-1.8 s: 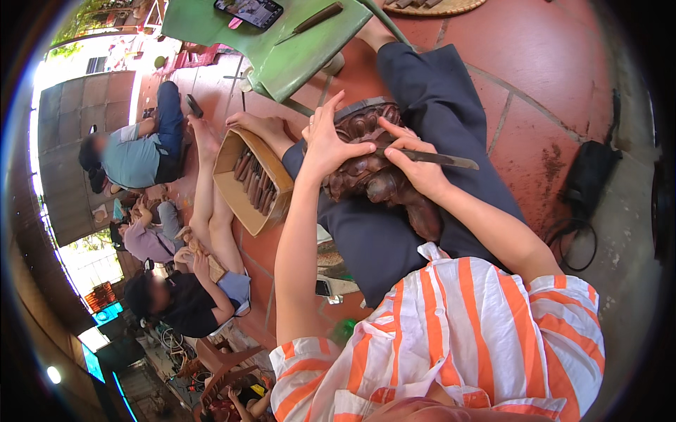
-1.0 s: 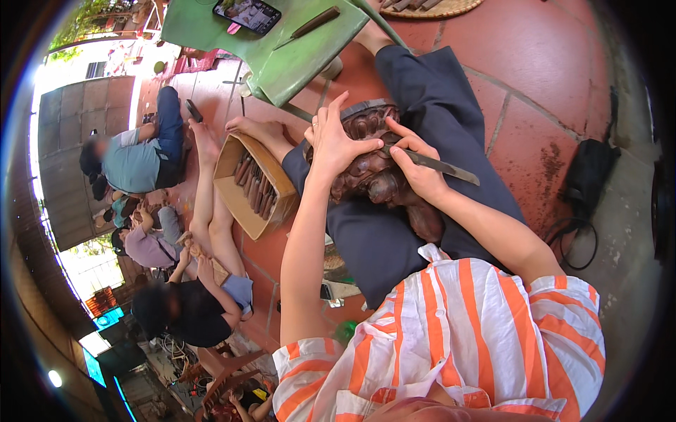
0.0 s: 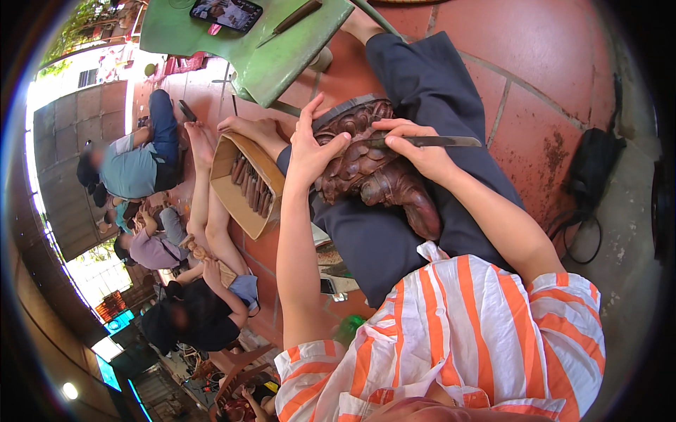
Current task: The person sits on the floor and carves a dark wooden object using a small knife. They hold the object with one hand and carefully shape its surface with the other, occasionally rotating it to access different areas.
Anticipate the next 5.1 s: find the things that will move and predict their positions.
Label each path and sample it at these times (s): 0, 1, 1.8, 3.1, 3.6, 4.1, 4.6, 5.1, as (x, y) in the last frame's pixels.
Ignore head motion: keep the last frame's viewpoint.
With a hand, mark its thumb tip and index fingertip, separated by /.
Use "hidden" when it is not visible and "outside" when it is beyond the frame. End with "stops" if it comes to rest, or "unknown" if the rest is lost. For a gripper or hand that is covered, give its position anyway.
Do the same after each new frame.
dark carved wooden statue: (372, 167) (375, 165) (374, 165) (370, 168) (365, 172) (344, 183) (353, 176) (357, 173)
flat steel carving knife: (425, 141) (411, 130) (410, 122) (413, 114) (409, 125) (377, 126) (359, 118) hidden
left hand: (347, 137)/(321, 96) (362, 143)/(329, 97) (364, 143)/(327, 98) (315, 136)/(308, 135) (311, 153)/(304, 145) (400, 106)/(385, 102) (346, 72)/(363, 89) (359, 67)/(373, 79)
right hand: (390, 141)/(383, 139) (381, 138)/(370, 136) (375, 133)/(366, 134) (381, 114)/(380, 129) (374, 132)/(380, 140) (358, 178)/(345, 157) (354, 164)/(355, 139) (351, 151)/(357, 123)

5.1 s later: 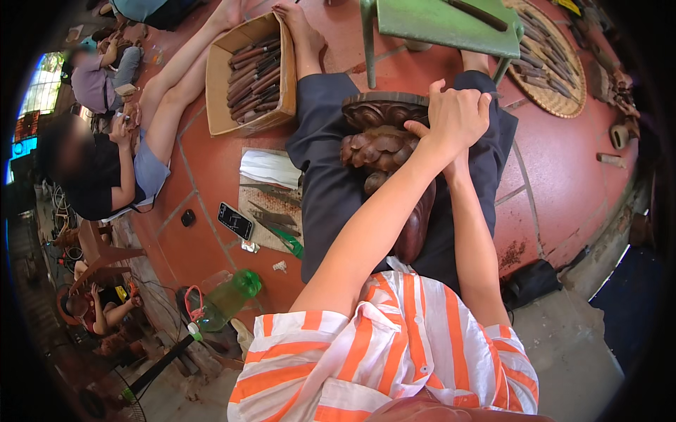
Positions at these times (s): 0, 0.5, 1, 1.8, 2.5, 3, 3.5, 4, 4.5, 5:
flat steel carving knife: hidden hidden hidden (451, 114) (457, 114) (453, 114) (453, 117) (456, 115) (452, 131) (446, 136)
left hand: (486, 96)/(476, 109) (487, 101)/(475, 113) (487, 101)/(474, 117) (484, 100)/(473, 115) (491, 93)/(471, 113) (489, 90)/(471, 107) (485, 93)/(468, 111) (494, 103)/(474, 116) (504, 118)/(477, 126) (489, 113)/(465, 117)

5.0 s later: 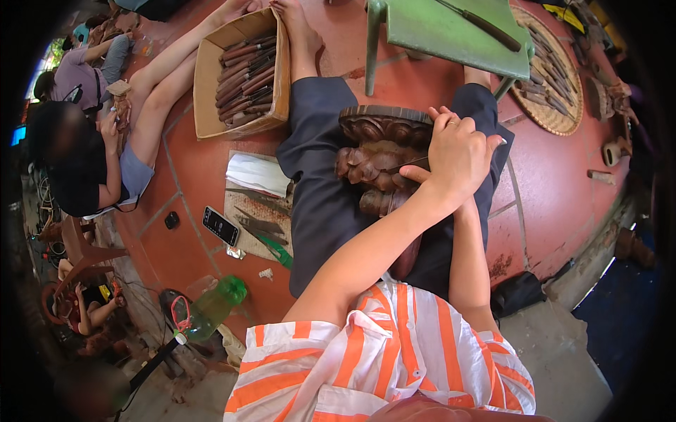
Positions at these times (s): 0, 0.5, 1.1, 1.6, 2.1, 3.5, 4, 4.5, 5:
flat steel carving knife: (446, 154) (441, 150) (448, 143) (444, 142) (441, 131) (444, 137) (450, 141) (443, 144) hidden
left hand: (493, 134)/(467, 135) (496, 137)/(470, 139) (501, 131)/(477, 136) (489, 120)/(473, 124) (481, 125)/(480, 124) (481, 133)/(480, 130) (484, 130)/(479, 131) (484, 128)/(478, 130) (505, 147)/(502, 147)
right hand: (403, 158)/(432, 131) (402, 157)/(431, 128) (407, 151)/(438, 120) (406, 159)/(436, 123) (408, 145)/(439, 113) (405, 155)/(435, 148) (403, 156)/(434, 145) (403, 158)/(432, 134) (417, 142)/(449, 116)

